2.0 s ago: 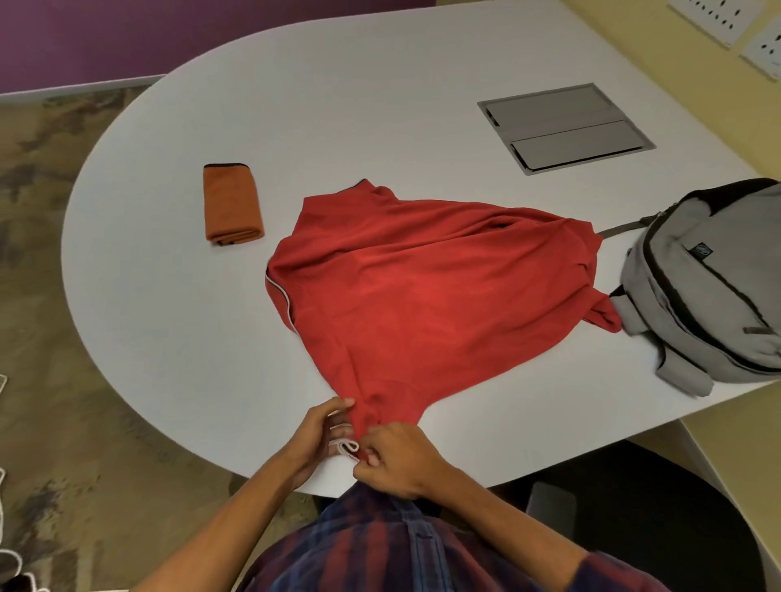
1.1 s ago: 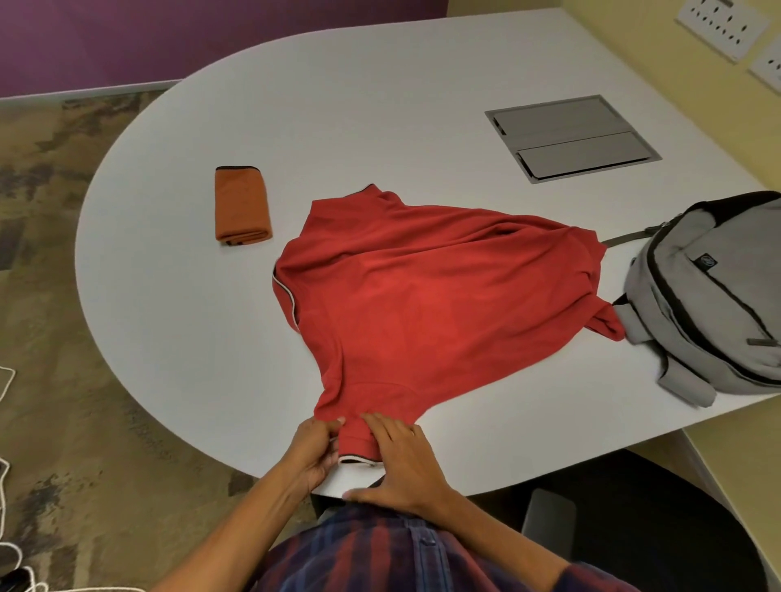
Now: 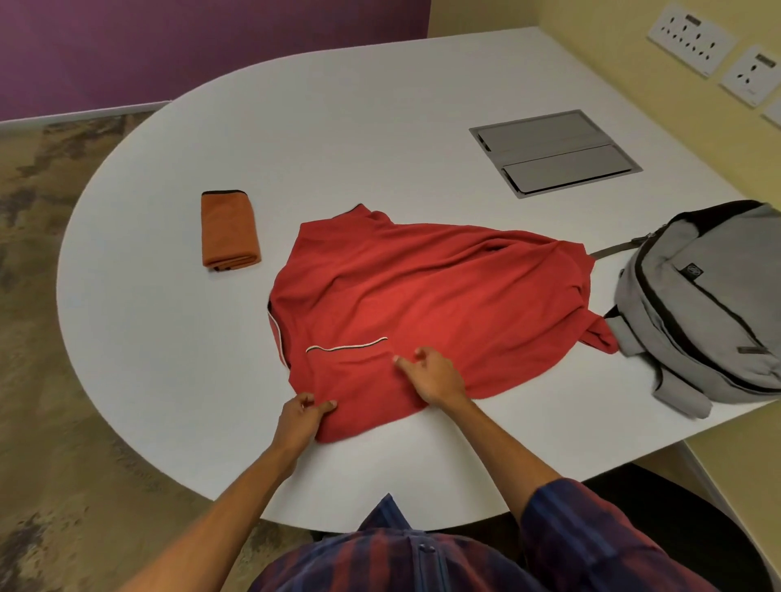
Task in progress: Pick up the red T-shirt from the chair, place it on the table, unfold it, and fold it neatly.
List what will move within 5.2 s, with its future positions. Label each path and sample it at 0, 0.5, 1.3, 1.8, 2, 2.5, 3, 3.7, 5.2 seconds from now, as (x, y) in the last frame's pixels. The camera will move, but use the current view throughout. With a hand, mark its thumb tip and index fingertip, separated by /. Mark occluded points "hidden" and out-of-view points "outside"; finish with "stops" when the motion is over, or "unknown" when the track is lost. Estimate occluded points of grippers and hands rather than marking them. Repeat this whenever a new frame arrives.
red polo T-shirt: (425, 315) (424, 316) (428, 311) (414, 320) (413, 318) (412, 312) (410, 295) (426, 316) (392, 322)
left hand: (336, 402)/(326, 409) (291, 425)/(296, 430) (290, 286)/(278, 282) (304, 220)/(293, 231) (318, 215)/(305, 233) (322, 225)/(322, 227) (321, 185)/(315, 182) (345, 289)/(330, 264) (377, 404)/(361, 357)
right hand: (392, 364)/(412, 361) (409, 399)/(422, 405) (375, 329)/(386, 304) (379, 219)/(385, 209) (370, 201)/(379, 200) (357, 197)/(362, 200) (375, 194)/(367, 184) (362, 278)/(369, 249) (541, 375)/(547, 350)

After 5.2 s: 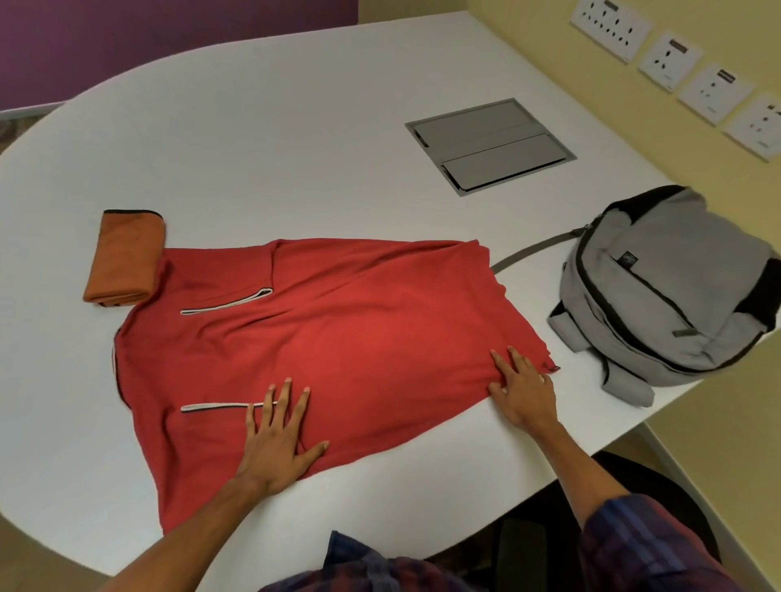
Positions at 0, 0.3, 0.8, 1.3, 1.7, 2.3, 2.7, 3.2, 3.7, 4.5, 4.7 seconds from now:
red polo T-shirt: (336, 348) (352, 368) (354, 372) (341, 364) (341, 352) (345, 343) (342, 343) (343, 350) (339, 357) (343, 363) (347, 360)
left hand: (326, 443)/(305, 390) (325, 476)/(307, 420) (321, 404)/(301, 385) (276, 298)/(257, 279) (259, 277)/(244, 255) (263, 248)/(261, 239) (263, 259)/(251, 251) (280, 363)/(267, 347) (272, 506)/(249, 478) (159, 536)/(170, 517) (155, 515)/(153, 522)
right hand: (494, 384)/(499, 356) (527, 411)/(541, 430) (468, 337)/(482, 319) (427, 246)/(453, 242) (422, 230)/(447, 222) (450, 227)/(450, 223) (439, 244)/(445, 228) (403, 341)/(406, 326) (430, 473)/(417, 432) (539, 435)/(545, 431) (556, 418)/(551, 412)

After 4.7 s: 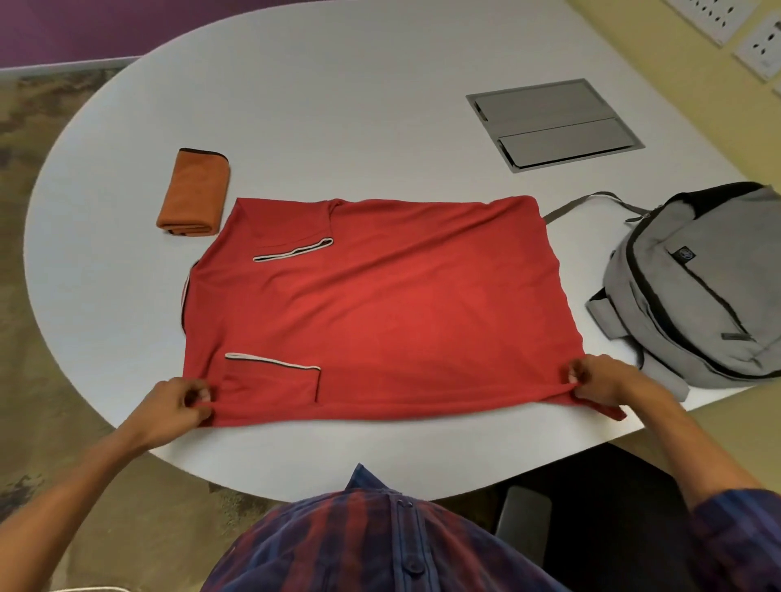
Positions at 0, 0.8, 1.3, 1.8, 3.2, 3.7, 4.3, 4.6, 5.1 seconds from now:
red polo T-shirt: (384, 308) (384, 277) (384, 277) (381, 277) (388, 297) (381, 295) (379, 298) (372, 293) (367, 295)
left hand: (202, 413)/(201, 418) (222, 269)/(214, 270) (276, 322)/(264, 305) (271, 218)/(266, 211) (252, 282)/(249, 266) (240, 247)/(232, 234) (216, 250)/(221, 231) (226, 250)/(231, 239) (222, 264)/(213, 261)
right hand: (581, 396)/(577, 390) (553, 289)/(565, 284) (476, 298)/(499, 275) (479, 206)/(481, 198) (511, 272)/(514, 254) (428, 261)/(440, 242) (214, 331)/(231, 319) (183, 358)/(223, 332) (208, 391)/(210, 369)

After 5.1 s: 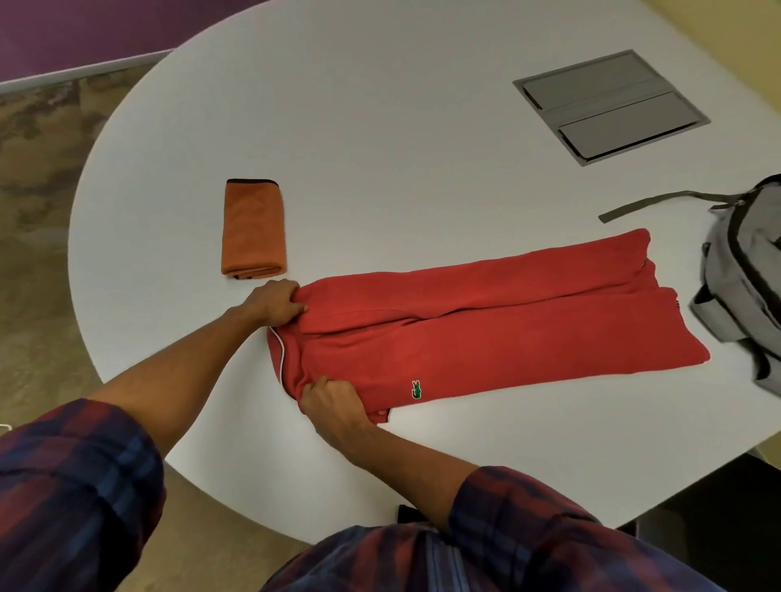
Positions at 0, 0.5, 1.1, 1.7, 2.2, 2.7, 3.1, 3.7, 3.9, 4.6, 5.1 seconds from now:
red polo T-shirt: (476, 327) (437, 363) (531, 356) (555, 343) (545, 340) (529, 383) (530, 384) (526, 378) (530, 380) (525, 380) (520, 381)
left hand: (304, 308)/(294, 306) (259, 301)/(262, 284) (520, 242)/(518, 246) (615, 245)/(609, 239) (496, 301)/(489, 277) (480, 395)/(452, 360) (498, 347)/(503, 331) (541, 313)/(528, 296) (519, 280)/(500, 258) (485, 289)/(456, 268) (479, 300)/(469, 292)
right hand: (328, 457)/(328, 433) (287, 435)/(303, 445) (563, 373)/(554, 365) (648, 339)/(642, 339) (602, 378)/(636, 362) (591, 356)/(603, 320) (591, 352)/(607, 325) (546, 333)/(554, 302) (554, 333)/(548, 304) (582, 298)/(588, 282) (575, 292)/(594, 294)

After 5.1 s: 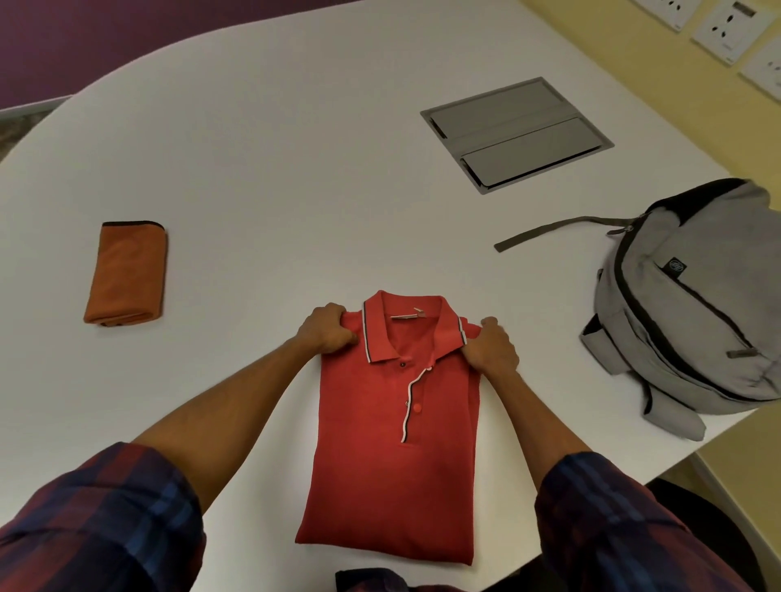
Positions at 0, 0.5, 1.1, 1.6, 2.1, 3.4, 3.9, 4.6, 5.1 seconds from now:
red polo T-shirt: (397, 427) (398, 376) (374, 342) (353, 383) (355, 359) (352, 363) stops
folded orange towel: (127, 272) (127, 272) (127, 272) (127, 272) (127, 272) (127, 272) (127, 272) (133, 273) (144, 269)
left hand: (353, 341)/(346, 334) (343, 291)/(339, 269) (282, 396)/(283, 393) (274, 380)/(290, 369) (305, 354)/(276, 319) (339, 360)/(317, 323) (262, 333)/(248, 307) (151, 317)/(117, 291) (116, 289)/(116, 293)
right hand: (455, 330)/(482, 329) (465, 290)/(466, 288) (449, 394)/(432, 385) (429, 352)/(419, 345) (403, 339)/(414, 324) (348, 364)/(374, 320) (294, 318)/(297, 309) (160, 293)/(161, 292) (202, 300)/(182, 258)

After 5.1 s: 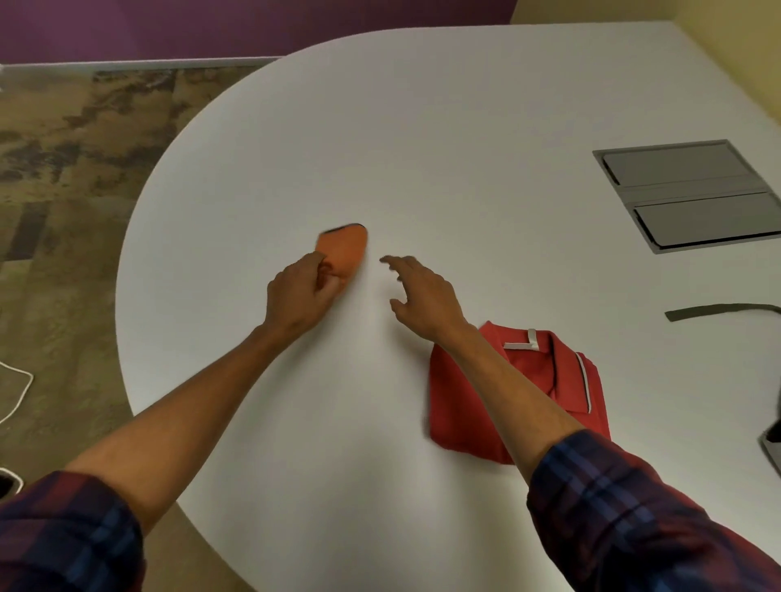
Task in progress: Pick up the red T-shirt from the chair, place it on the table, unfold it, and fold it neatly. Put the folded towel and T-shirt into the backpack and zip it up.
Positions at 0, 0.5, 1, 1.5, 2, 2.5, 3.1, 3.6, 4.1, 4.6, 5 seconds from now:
red polo T-shirt: (519, 393) (519, 393) (519, 393) (479, 396) (336, 366) (304, 365) stops
folded orange towel: (338, 256) (478, 289) (520, 383) (490, 373) (344, 342) (311, 334) stops
grey backpack: (771, 446) (771, 446) (771, 446) (771, 446) (771, 446) (771, 446) (771, 446) outside outside outside outside
left hand: (330, 276)/(326, 278) (441, 296)/(453, 278) (490, 409)/(485, 386) (502, 396)/(492, 360) (340, 360)/(342, 325) (379, 354)/(369, 362) (654, 440)/(647, 445) (765, 457)/(756, 463) (708, 463)/(696, 467) (596, 442)/(583, 446) (596, 380)/(595, 374)
right hand: (396, 303)/(387, 258) (523, 305)/(528, 281) (556, 425)/(557, 377) (515, 403)/(532, 365) (355, 380)/(375, 339) (411, 376)/(413, 371) (712, 468)/(703, 466) outside (713, 459)/(734, 437) (566, 505)/(582, 471) (635, 435)/(632, 422)

